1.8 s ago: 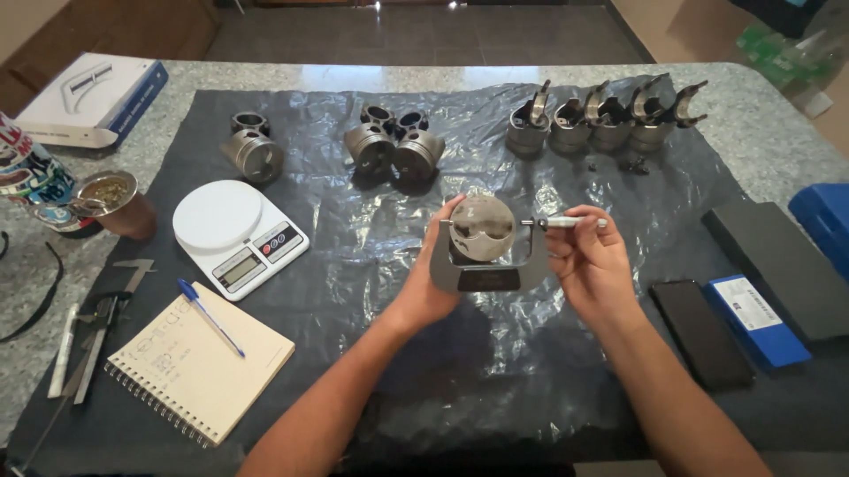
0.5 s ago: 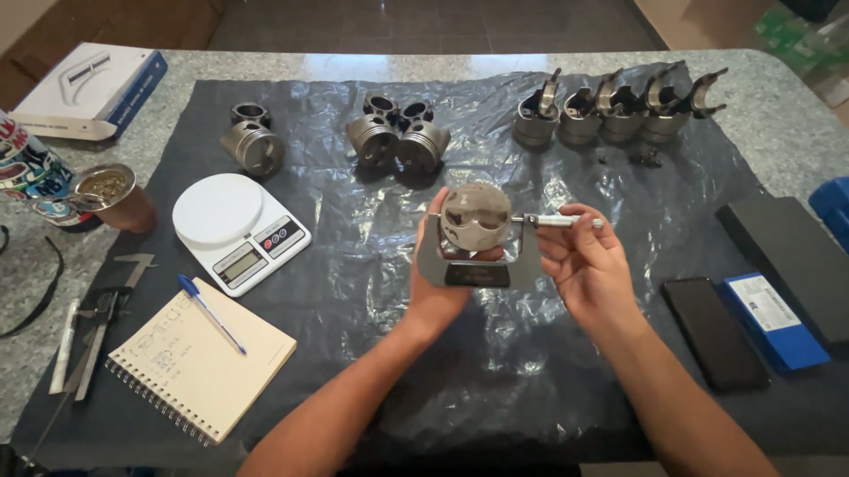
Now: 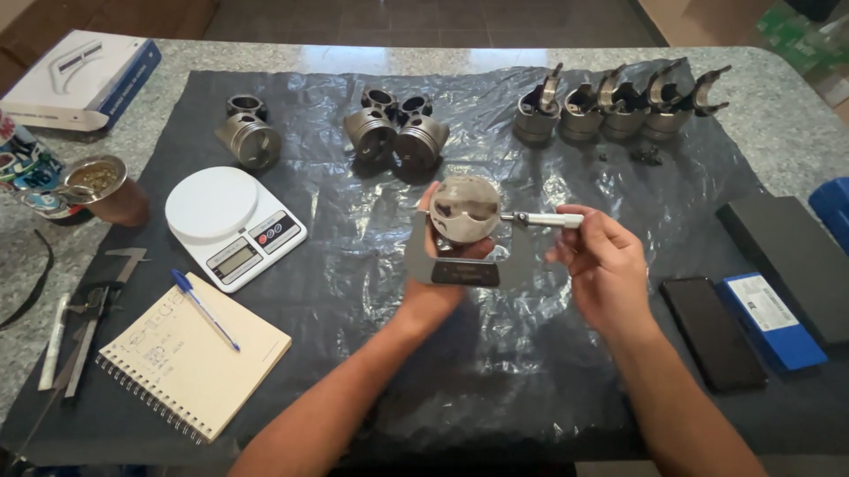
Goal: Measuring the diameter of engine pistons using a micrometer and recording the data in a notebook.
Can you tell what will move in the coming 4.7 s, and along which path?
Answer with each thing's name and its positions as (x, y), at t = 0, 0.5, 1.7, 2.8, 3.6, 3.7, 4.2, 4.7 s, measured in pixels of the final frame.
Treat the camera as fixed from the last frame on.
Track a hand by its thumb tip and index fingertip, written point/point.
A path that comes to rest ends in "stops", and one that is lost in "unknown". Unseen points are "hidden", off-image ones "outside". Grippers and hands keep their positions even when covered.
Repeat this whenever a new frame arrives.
worn metal engine piston: (466, 208) (482, 205) (478, 204) stops
gray outside micrometer: (504, 269) (517, 271) (517, 256) stops
left hand: (490, 235)/(429, 176) (518, 298)/(443, 185) (509, 287)/(440, 187) (508, 283)/(435, 184) stops
right hand: (592, 212)/(565, 207) (602, 211)/(574, 206) (604, 206)/(578, 199) (602, 210)/(601, 197) (603, 213)/(600, 210) stops

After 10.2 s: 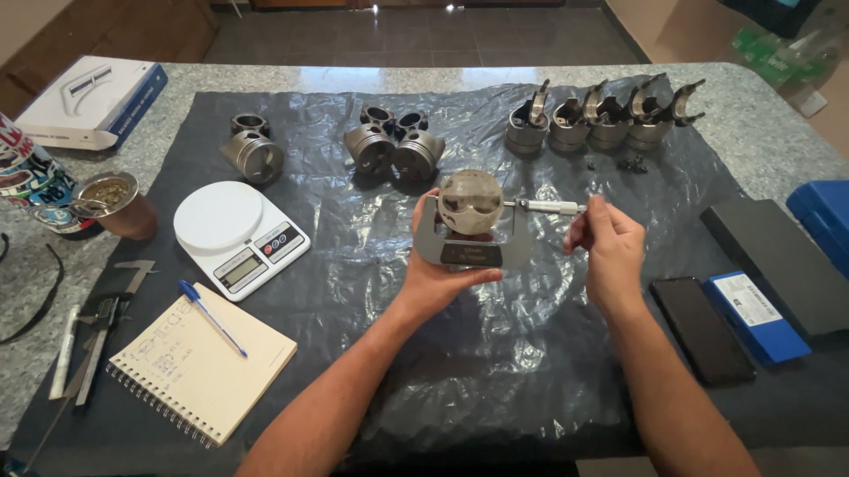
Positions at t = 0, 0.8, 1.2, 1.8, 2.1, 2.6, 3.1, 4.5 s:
right hand: (595, 196)/(576, 223) (587, 206)/(579, 213) (585, 208)/(577, 217) (585, 208)/(576, 220) (586, 207)/(578, 221) (596, 196)/(570, 225) (586, 205)/(574, 223) (581, 209)/(577, 206)

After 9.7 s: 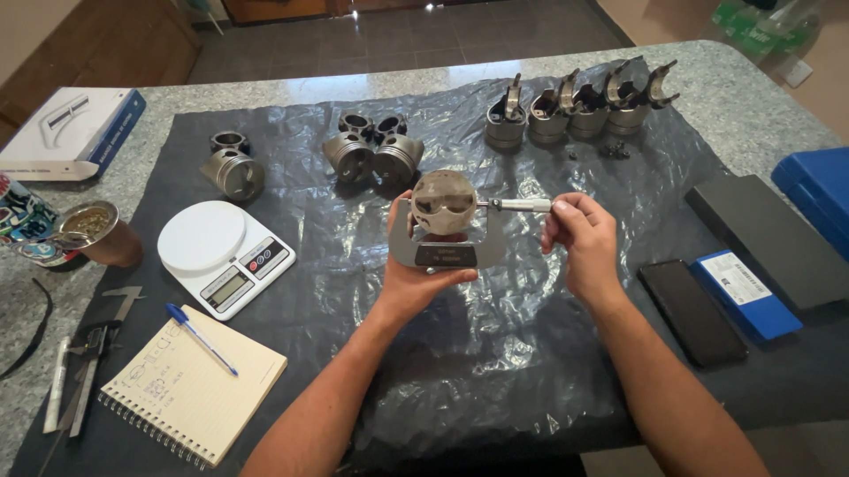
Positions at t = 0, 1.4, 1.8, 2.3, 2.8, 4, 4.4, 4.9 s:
right hand: (558, 203)/(551, 208) (559, 200)/(551, 207) (558, 204)/(554, 202) (561, 198)/(552, 210) (555, 204)/(552, 200) (558, 195)/(547, 210) (526, 236)/(533, 211) (520, 238)/(514, 216)

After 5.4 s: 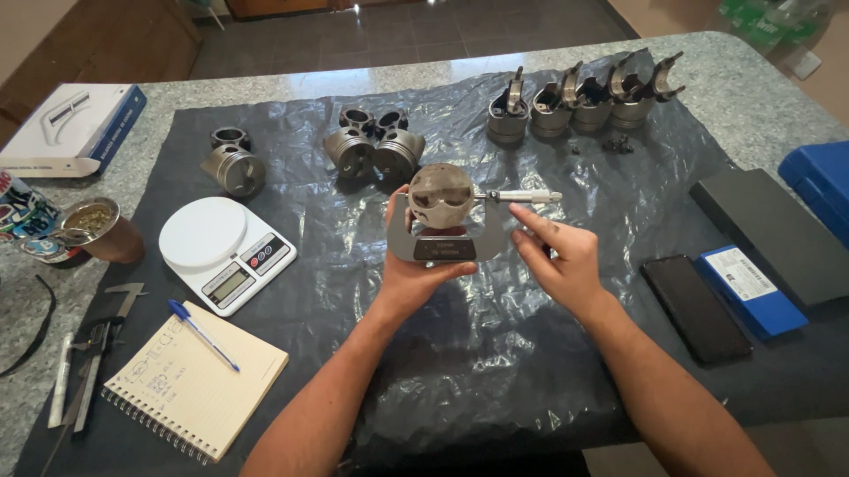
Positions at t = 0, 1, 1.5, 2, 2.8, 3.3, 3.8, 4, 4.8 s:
right hand: (518, 235)/(513, 209) (518, 234)/(515, 207) (513, 237)/(513, 206) (543, 217)/(551, 187) (561, 202)/(555, 194) (561, 203)/(554, 195) (560, 202)/(553, 195) (560, 200)/(552, 196) (563, 195)/(551, 206)

